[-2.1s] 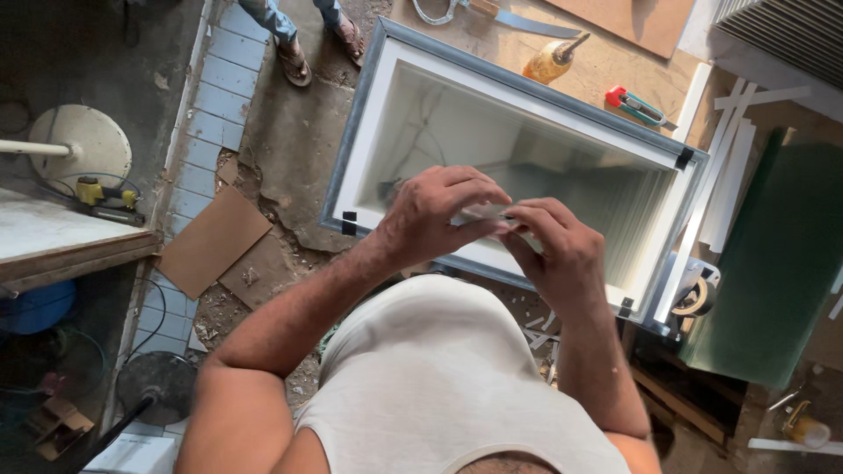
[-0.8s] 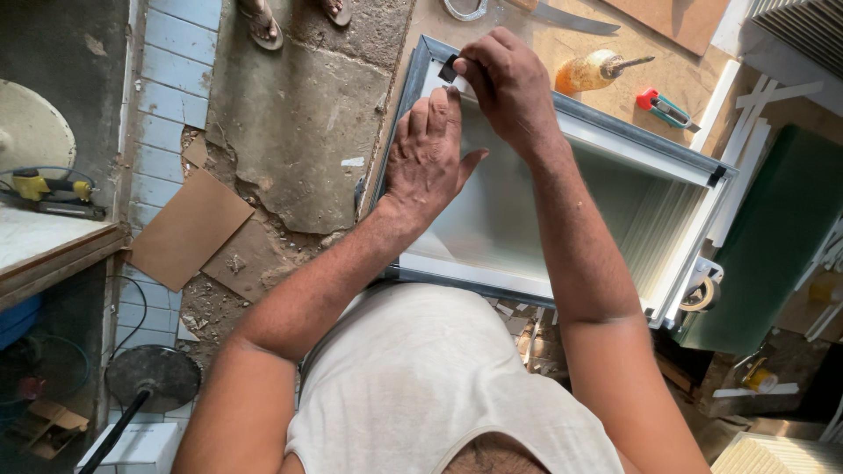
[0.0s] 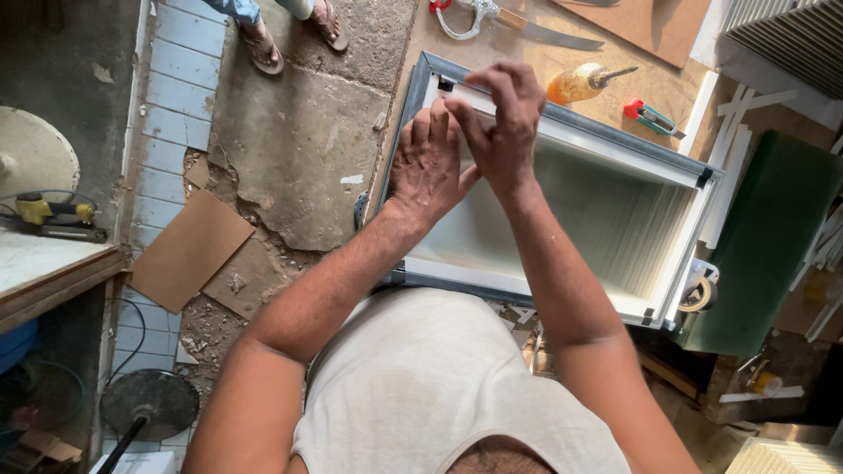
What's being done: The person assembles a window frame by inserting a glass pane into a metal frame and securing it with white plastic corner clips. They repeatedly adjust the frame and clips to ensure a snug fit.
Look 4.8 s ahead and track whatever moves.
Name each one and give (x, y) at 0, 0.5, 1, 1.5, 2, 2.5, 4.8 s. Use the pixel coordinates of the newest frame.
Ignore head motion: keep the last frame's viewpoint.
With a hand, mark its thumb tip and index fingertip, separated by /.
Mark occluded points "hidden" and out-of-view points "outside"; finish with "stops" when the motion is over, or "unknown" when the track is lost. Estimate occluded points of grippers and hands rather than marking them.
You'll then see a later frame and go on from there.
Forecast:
left hand: (479, 168)/(449, 103) (467, 151)/(449, 103) (481, 164)/(463, 114) (376, 171)/(379, 148) (392, 193)/(383, 165) (382, 182)/(405, 169) (669, 368)/(660, 344)
right hand: (444, 99)/(466, 72) (440, 127)/(444, 75) (692, 122)/(561, 67) (658, 266)/(669, 269) (686, 287)/(666, 293) (690, 294)/(667, 292) unknown

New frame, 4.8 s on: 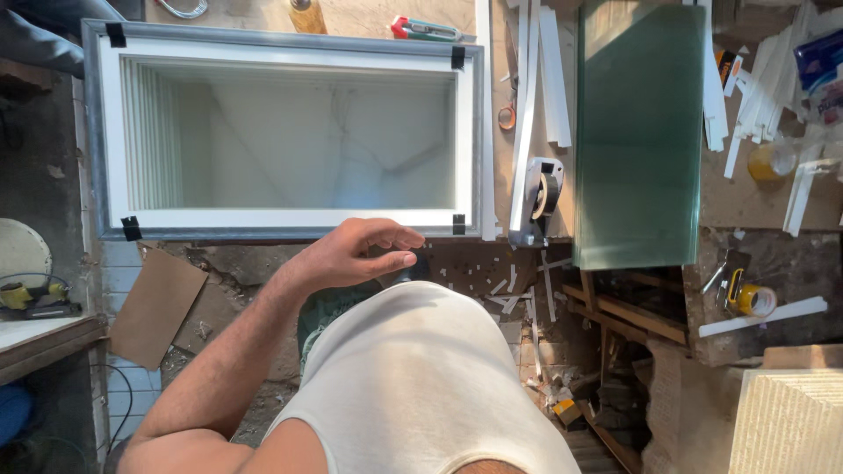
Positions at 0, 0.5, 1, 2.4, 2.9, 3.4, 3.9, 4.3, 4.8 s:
grey rectangular frame: hidden (422, 215) (264, 128) stops
clear glass pane: hidden hidden hidden (622, 136) (627, 152) (648, 203) (291, 131) (270, 131) (269, 129)
left hand: (410, 259)/(418, 240) (103, 118)/(75, 49) (84, 173)/(78, 176) (128, 291)/(8, 258) (99, 267)/(26, 280) (128, 198)/(65, 134) (70, 156)/(62, 128) (109, 190)/(90, 160) (122, 188)/(92, 154)

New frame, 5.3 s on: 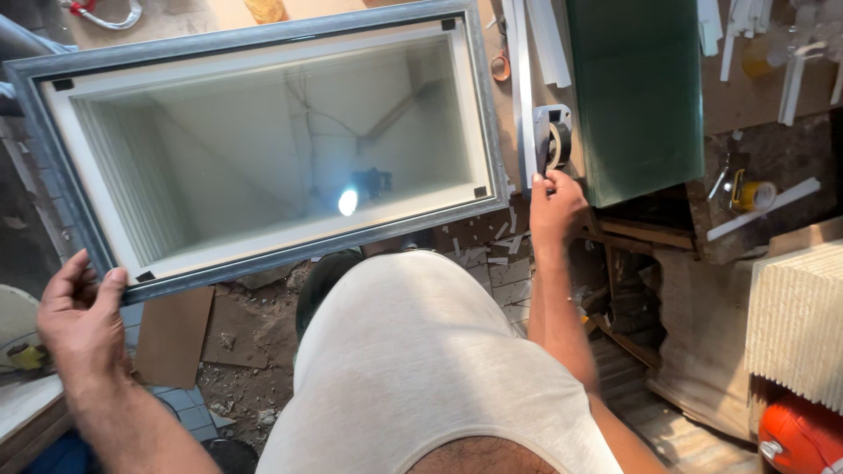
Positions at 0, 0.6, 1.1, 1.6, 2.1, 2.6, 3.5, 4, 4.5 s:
long white strip: (524, 72) (477, 77) (313, 216) (312, 234) (316, 228) stops
long white strip: hidden hidden hidden hidden hidden (551, 48) outside (161, 122) (268, 45)
left hand: (122, 275)/(88, 254) (256, 217)/(217, 183) (189, 255)/(181, 248) (162, 277)/(141, 261) (123, 280)/(109, 289) (103, 277)/(79, 273) (137, 204)/(126, 188) (131, 114)/(139, 101) (30, 66)/outside
right hand: (536, 169)/(548, 166) (474, 174)/(479, 173) (486, 167)/(489, 162) (484, 191)/(506, 171) (533, 165)/(537, 164) (522, 74)/(541, 74) outside (372, 161)/(361, 147) (458, 11)/outside

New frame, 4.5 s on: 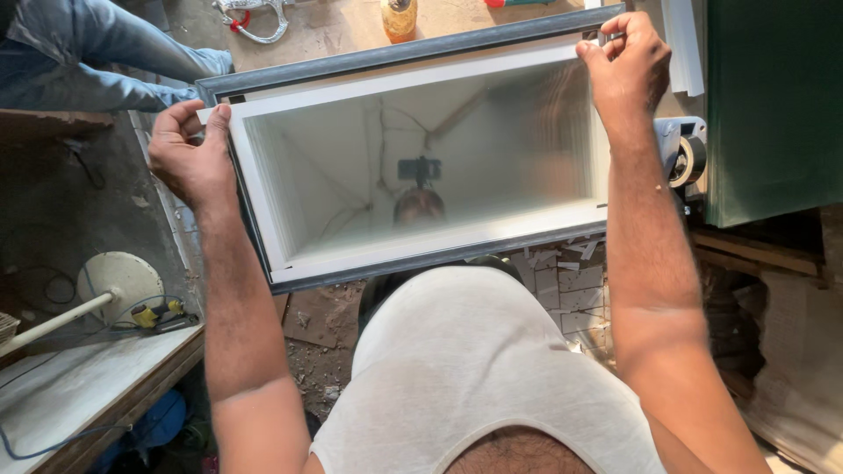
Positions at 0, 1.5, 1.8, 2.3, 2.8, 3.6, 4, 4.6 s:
long white strip: (402, 79) (381, 68) stops
short white strip: hidden (688, 42) (688, 34) (723, 1) (614, 103) (606, 121) (612, 122) (615, 124)
left hand: (223, 104)/(200, 103) (226, 228)/(245, 229) (249, 285)/(252, 276) (241, 280)/(241, 275) (553, 173)/(545, 151) (583, 178)/(594, 143) (584, 180)/(593, 145) (583, 203)/(596, 148)
right hand: (583, 44)/(609, 31) (723, 50)/(727, 59) (684, 49)/(705, 49) (709, 39)/(703, 48) (615, 167)/(624, 152) (643, 181)/(673, 165) (682, 203)/(684, 198) (698, 201)/(687, 208)

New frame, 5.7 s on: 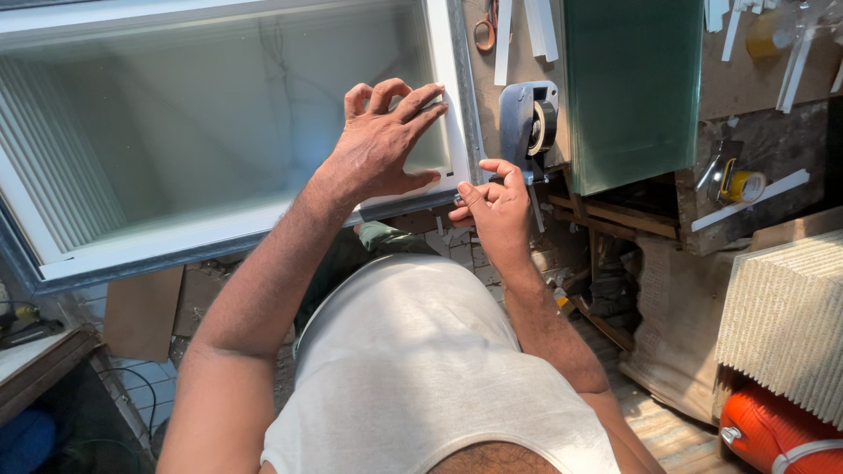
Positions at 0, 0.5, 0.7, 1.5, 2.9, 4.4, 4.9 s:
short white strip: (448, 82) (439, 72) (438, 72) (439, 78) (439, 76) (428, 69) (424, 68)
piece of black tape: (460, 199) (474, 208) (494, 214) (478, 228) (464, 185) stops
left hand: (428, 183)/(439, 110) (426, 184)/(436, 108) (430, 181)/(439, 101) (461, 231)/(453, 227) (436, 186)/(451, 148) (430, 184)/(445, 145) (428, 186)/(443, 146)
right hand: (464, 185)/(480, 166) (479, 197)/(491, 188) (505, 216)/(512, 211) (483, 236)/(502, 224) (459, 180)/(474, 176) (529, 146)/(525, 158) (524, 169)/(524, 174)

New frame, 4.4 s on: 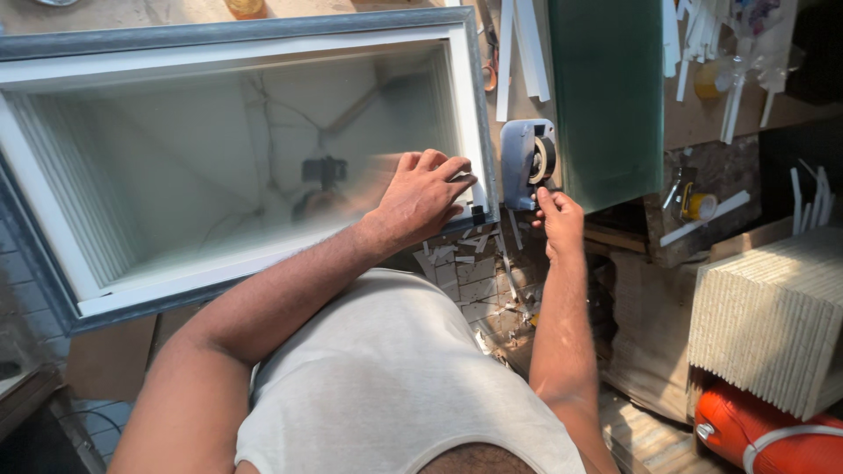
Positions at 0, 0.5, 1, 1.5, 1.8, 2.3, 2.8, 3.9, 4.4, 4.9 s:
short white strip: (468, 118) (464, 118) (460, 119) (491, 113) (491, 113) (491, 113) (481, 107) (473, 114) stops
short white strip: (504, 55) (504, 55) (504, 55) (504, 55) (504, 55) (504, 55) (504, 55) (504, 55) (538, 14) (565, 12)
piece of black tape: hidden (536, 198) (536, 201) (534, 212) (530, 162) (479, 77) (457, 16) (449, 23) (449, 14) (449, 14)
left hand: (459, 214)/(473, 181) (457, 216)/(471, 182) (471, 213)/(473, 169) (493, 184)/(483, 148) (538, 172)/(534, 149) (486, 79)/(481, 70) (461, 57)/(443, 28) (461, 59)/(450, 17) (463, 58)/(463, 8) (456, 58)/outside
right hand: (538, 179)/(533, 189) (533, 199)/(532, 203) (533, 208)/(538, 210) (536, 223)/(539, 227) (525, 163)/(538, 145) (505, 72)/(496, 71) outside/(481, 2) (465, 14)/outside (506, 66)/(530, 70) (536, 53)/(542, 61)

